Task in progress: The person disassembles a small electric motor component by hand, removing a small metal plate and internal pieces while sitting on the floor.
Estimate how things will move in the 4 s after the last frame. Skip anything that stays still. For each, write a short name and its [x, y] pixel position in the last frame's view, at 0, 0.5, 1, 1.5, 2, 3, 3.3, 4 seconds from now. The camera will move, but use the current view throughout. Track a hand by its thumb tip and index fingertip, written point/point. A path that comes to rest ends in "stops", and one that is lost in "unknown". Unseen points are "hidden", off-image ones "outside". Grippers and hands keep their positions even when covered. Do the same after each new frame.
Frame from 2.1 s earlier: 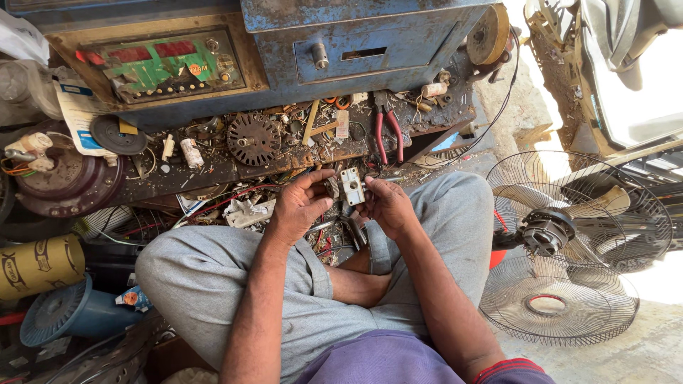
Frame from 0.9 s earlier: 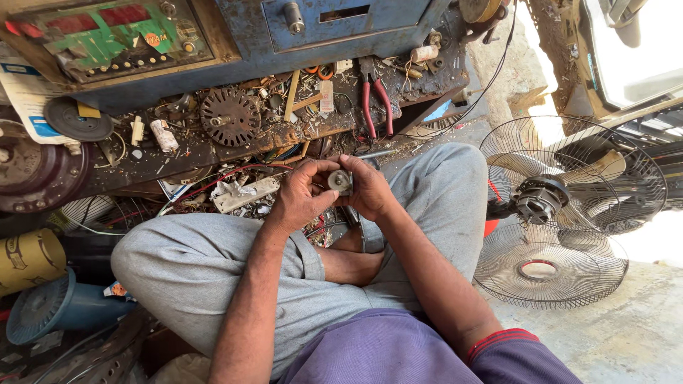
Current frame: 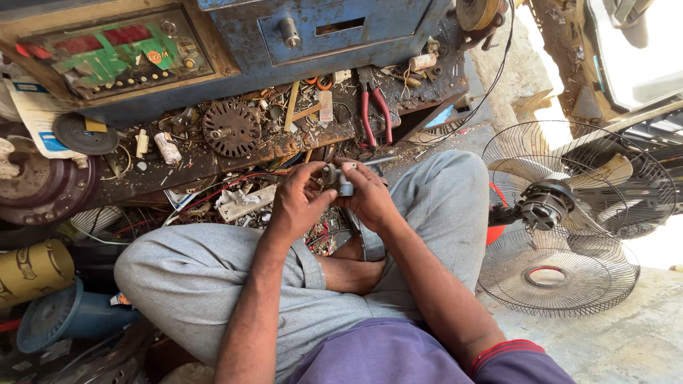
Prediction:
small metal motor gearbox with shaft: [338, 180] [325, 174] [325, 176] [331, 171] [335, 175] [329, 175] [337, 175] [329, 170]
left hand: [332, 193]/[323, 164] [312, 181]/[306, 159] [311, 183]/[305, 159] [308, 182]/[298, 155] [305, 164]/[305, 158] [256, 154]/[294, 161] [232, 170]/[299, 168] [250, 153]/[291, 174]
right hand: [349, 165]/[334, 159] [354, 166]/[350, 165] [347, 173]/[348, 184] [354, 163]/[353, 185] [351, 162]/[353, 182] [350, 165]/[354, 185] stops

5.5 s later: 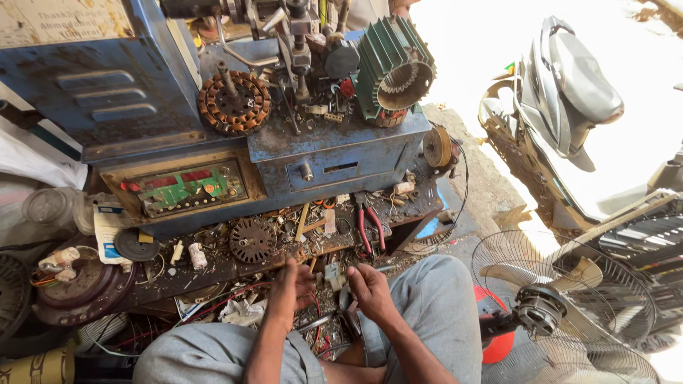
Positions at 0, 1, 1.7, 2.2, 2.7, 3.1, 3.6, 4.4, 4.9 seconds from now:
left hand: [287, 258]/[307, 265] [277, 260]/[303, 263] [304, 266]/[325, 280] [307, 266]/[320, 270] [298, 267]/[315, 274] [258, 266]/[293, 258] [246, 276]/[282, 262] [311, 270]/[332, 281] [309, 268]/[328, 285]

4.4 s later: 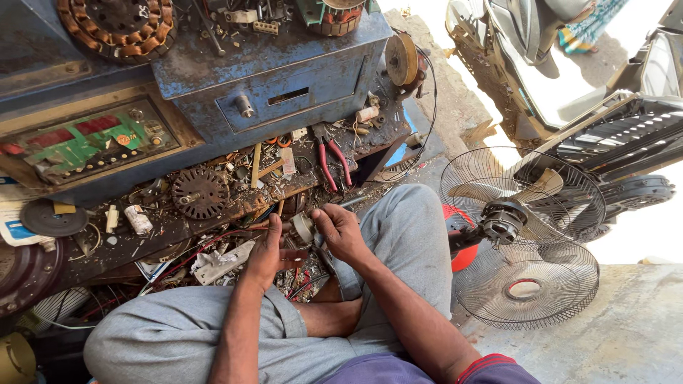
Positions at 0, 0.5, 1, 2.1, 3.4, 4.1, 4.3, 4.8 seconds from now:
small metal motor gearbox with shaft: [303, 227] [304, 224] [302, 221] [298, 218] [309, 216] [308, 217] [312, 212] [306, 213]
left hand: [272, 218]/[299, 226] [269, 216]/[295, 230] [262, 215]/[279, 220] [257, 214]/[268, 218] [287, 234]/[279, 214] [272, 231]/[267, 200] [283, 235]/[275, 205] [262, 225]/[266, 198]
right hand: [315, 211]/[325, 227] [316, 211]/[324, 226] [315, 211]/[324, 226] [314, 210]/[325, 225] [326, 202]/[330, 221] stops

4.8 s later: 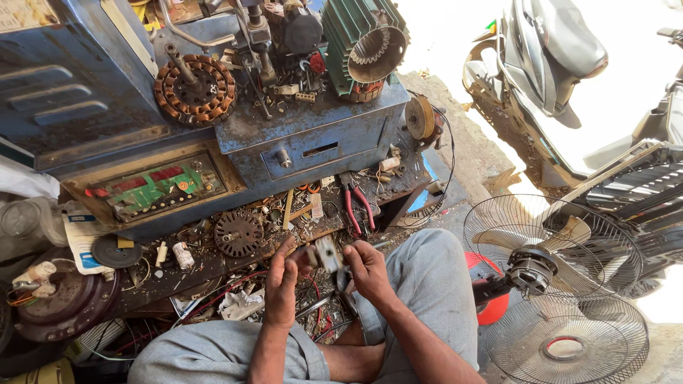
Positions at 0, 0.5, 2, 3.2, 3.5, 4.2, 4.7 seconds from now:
small metal motor gearbox with shaft: [328, 254] [337, 255] [328, 263] [311, 275] [342, 318] [226, 346] [236, 367]
left hand: [289, 263]/[292, 239] [306, 268]/[306, 245] [281, 280]/[303, 243] [311, 275]/[302, 259] [335, 324]/[329, 289] [263, 328]/[275, 308] [341, 303]/[348, 289]
right hand: [347, 248]/[349, 261] [351, 245]/[355, 260] [340, 252]/[345, 261] [321, 333]/[322, 317] [328, 323]/[327, 317] [321, 315]/[327, 311] [322, 321]/[328, 320]

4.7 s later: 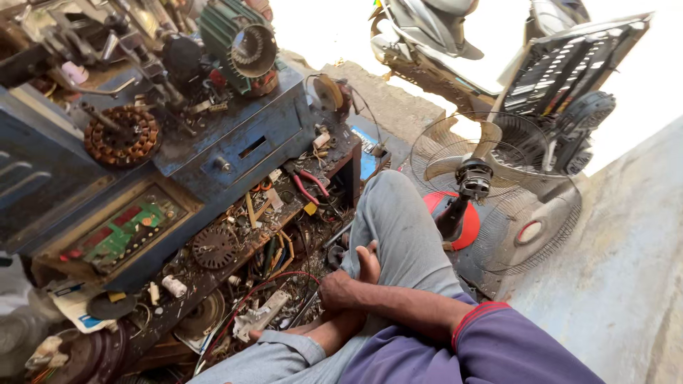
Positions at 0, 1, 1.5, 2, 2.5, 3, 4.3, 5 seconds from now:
small metal motor gearbox with shaft: [250, 353] [281, 380] [310, 341] hidden hidden hidden [347, 208] [388, 197]
left hand: [313, 263]/[319, 253] [357, 228]/[365, 239] [335, 312]/[326, 294] [349, 242]/[346, 233] [341, 221]/[336, 209] [365, 214]/[354, 204] [335, 202]/[344, 191] [392, 195]/[387, 186]
right hand: [327, 304]/[333, 302] [437, 234]/[436, 248] [418, 305]/[418, 318] [456, 268]/[460, 280] [445, 278]/[449, 292] [439, 276]/[443, 290] [454, 303]/[459, 315] [467, 203]/[466, 202]

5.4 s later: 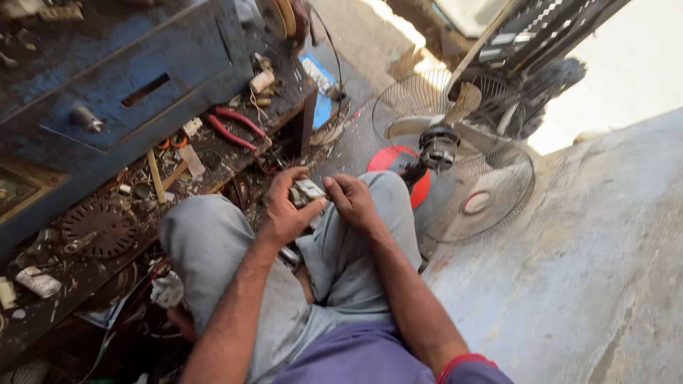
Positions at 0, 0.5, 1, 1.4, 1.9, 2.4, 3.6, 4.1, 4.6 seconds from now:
left hand: [320, 204]/[303, 173] [312, 202]/[295, 170] [301, 198]/[290, 185] [303, 201]/[297, 197] [298, 200]/[294, 183] [290, 199]/[291, 185] [276, 194]/[286, 186] [291, 187]/[298, 194] [295, 194]/[287, 193]
right hand: [329, 182]/[334, 195] [323, 191]/[320, 205] [323, 189]/[321, 200] [326, 185]/[326, 202] [331, 181]/[327, 195] [330, 183]/[326, 197] [324, 188]/[321, 198] stops

